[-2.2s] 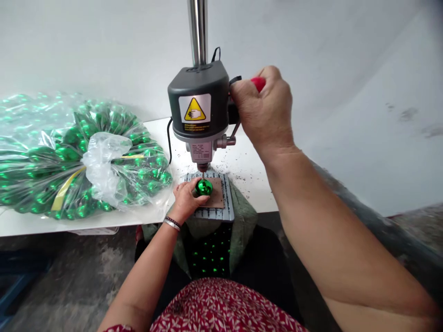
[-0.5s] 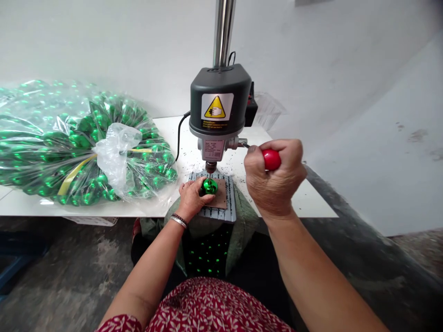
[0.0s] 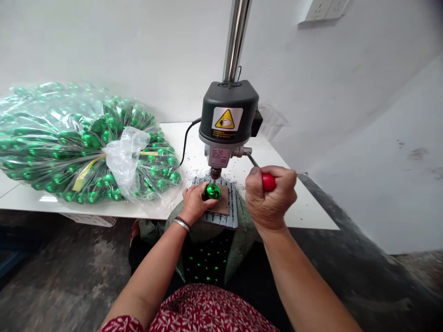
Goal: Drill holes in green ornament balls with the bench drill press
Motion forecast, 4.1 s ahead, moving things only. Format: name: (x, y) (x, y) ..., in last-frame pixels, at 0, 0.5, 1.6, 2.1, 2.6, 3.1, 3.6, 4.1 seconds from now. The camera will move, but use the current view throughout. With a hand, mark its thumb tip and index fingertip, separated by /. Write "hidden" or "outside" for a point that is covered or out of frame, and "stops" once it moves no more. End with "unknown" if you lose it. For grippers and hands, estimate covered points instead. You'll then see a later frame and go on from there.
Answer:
drill press lever with red knob: (267, 182) (283, 115) (282, 110) stops
right hand: (252, 174)/(258, 176) (264, 107)/(277, 117) (262, 107)/(274, 117) (265, 102)/(277, 113) (262, 102)/(272, 114) (264, 103)/(271, 114) (263, 100)/(271, 113) (265, 102)/(275, 113)

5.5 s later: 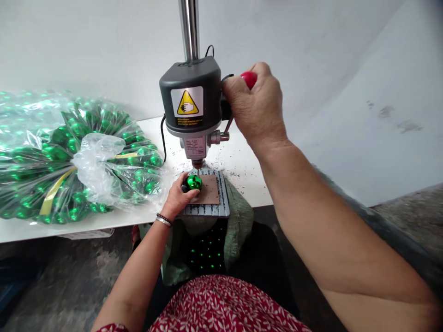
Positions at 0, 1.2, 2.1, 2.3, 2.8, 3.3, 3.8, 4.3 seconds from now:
drill press lever with red knob: (248, 80) (250, 82) (248, 88) (253, 103) (251, 144) (248, 159) (247, 163) (249, 84)
green ornament ball: (193, 184) (196, 180) (200, 185) (201, 186) (201, 186) (201, 187) (202, 185) (198, 223)
right hand: (228, 79)/(244, 88) (227, 82)/(244, 90) (224, 88)/(241, 96) (224, 99)/(241, 108) (232, 136)/(240, 144) (233, 152)/(236, 154) (231, 152)/(236, 154) (228, 73)/(239, 96)

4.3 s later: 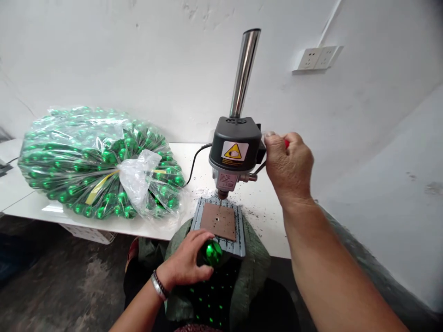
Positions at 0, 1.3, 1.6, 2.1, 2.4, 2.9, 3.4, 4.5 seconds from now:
drill press lever with red knob: (285, 144) (286, 150) (285, 150) (286, 149) (285, 149) (286, 150) (289, 169) (277, 208)
green ornament ball: hidden (208, 214) (207, 216) (208, 209) (212, 209) (218, 216) stops
left hand: (209, 267)/(214, 236) (206, 211)/(203, 202) (212, 221)/(207, 203) (212, 211)/(203, 201) (216, 215)/(211, 201) (220, 224)/(220, 206) stops
right hand: (268, 133)/(275, 150) (269, 138)/(277, 152) (270, 137)/(277, 151) (271, 137)/(276, 151) (270, 138)/(276, 150) (269, 138)/(276, 151) (270, 155)/(276, 166) (262, 194)/(267, 196)

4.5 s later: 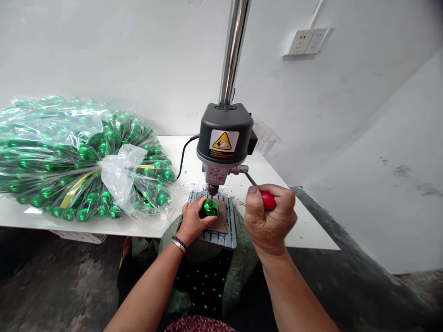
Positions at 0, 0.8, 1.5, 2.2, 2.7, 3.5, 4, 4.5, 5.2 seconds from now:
drill press lever with red knob: (267, 201) (279, 138) (277, 139) (274, 139) (277, 141) (277, 141) (277, 142) (277, 140) (278, 162)
green ornament ball: (210, 208) (206, 252) hidden hidden hidden hidden hidden hidden hidden
green ornament ball: hidden hidden hidden hidden (180, 225) (204, 204) (205, 207) (207, 207) (209, 208)
left hand: (214, 218)/(209, 200) (194, 249)/(199, 227) (171, 205)/(167, 195) (158, 223)/(169, 211) (177, 230)/(171, 212) (208, 207)/(204, 197) (210, 210)/(204, 199) unknown
right hand: (252, 188)/(257, 189) (256, 135)/(265, 142) (256, 133)/(267, 143) (254, 133)/(265, 142) (253, 132)/(267, 143) (257, 128)/(266, 143) (258, 128)/(264, 142) (257, 130)/(264, 141) (255, 150)/(265, 161)

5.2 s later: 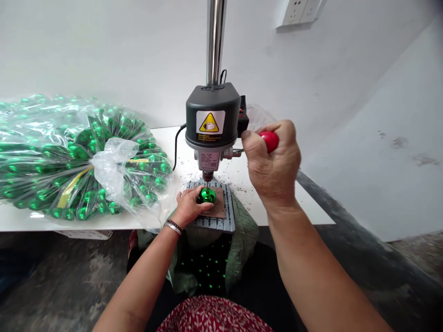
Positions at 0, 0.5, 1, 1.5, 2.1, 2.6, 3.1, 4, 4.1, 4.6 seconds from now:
drill press lever with red knob: (269, 141) (267, 165) (260, 185) (268, 118) (269, 119) (268, 122) stops
green ornament ball: (207, 196) (207, 197) (208, 197) (205, 208) hidden hidden hidden hidden hidden hidden
green ornament ball: hidden hidden hidden hidden hidden (155, 206) (171, 201) (201, 191) (202, 192) (205, 195)
left hand: (211, 205)/(206, 189) (211, 205)/(206, 189) (211, 205)/(207, 189) (209, 217)/(207, 200) (155, 201)/(153, 193) (159, 206)/(154, 197) unknown
right hand: (245, 130)/(256, 141) (248, 150)/(253, 163) (245, 179)/(245, 180) (248, 107)/(257, 124) (245, 113)/(259, 125) (246, 114)/(256, 127) (245, 113)/(256, 127) (252, 107)/(253, 125) (253, 106)/(253, 124) (251, 109)/(253, 125)

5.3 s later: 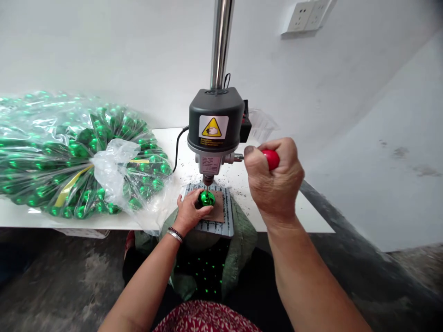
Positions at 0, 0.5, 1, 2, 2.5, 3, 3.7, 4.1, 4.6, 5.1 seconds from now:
drill press lever with red knob: (271, 160) (266, 175) (258, 196) (272, 130) (270, 130) (271, 134) (270, 134) (269, 133) (269, 136) (273, 147)
green ornament ball: hidden hidden hidden hidden (152, 200) (139, 208) (189, 202) (199, 198) (203, 199) (205, 200)
left hand: (210, 207)/(206, 191) (211, 208)/(207, 191) (210, 208)/(206, 191) (152, 192)/(155, 187) (154, 208)/(151, 193) (148, 211)/(134, 199) (195, 201)/(190, 194) (205, 203)/(203, 194) (208, 206)/(206, 191) (210, 208)/(206, 190)
right hand: (250, 146)/(258, 158) (249, 162)/(253, 170) (243, 183)/(247, 185) (248, 122)/(259, 133) (248, 121)/(259, 132) (248, 123)/(258, 135) (251, 122)/(261, 135) (252, 123)/(259, 135) (252, 124)/(258, 137) (250, 135)/(259, 146)

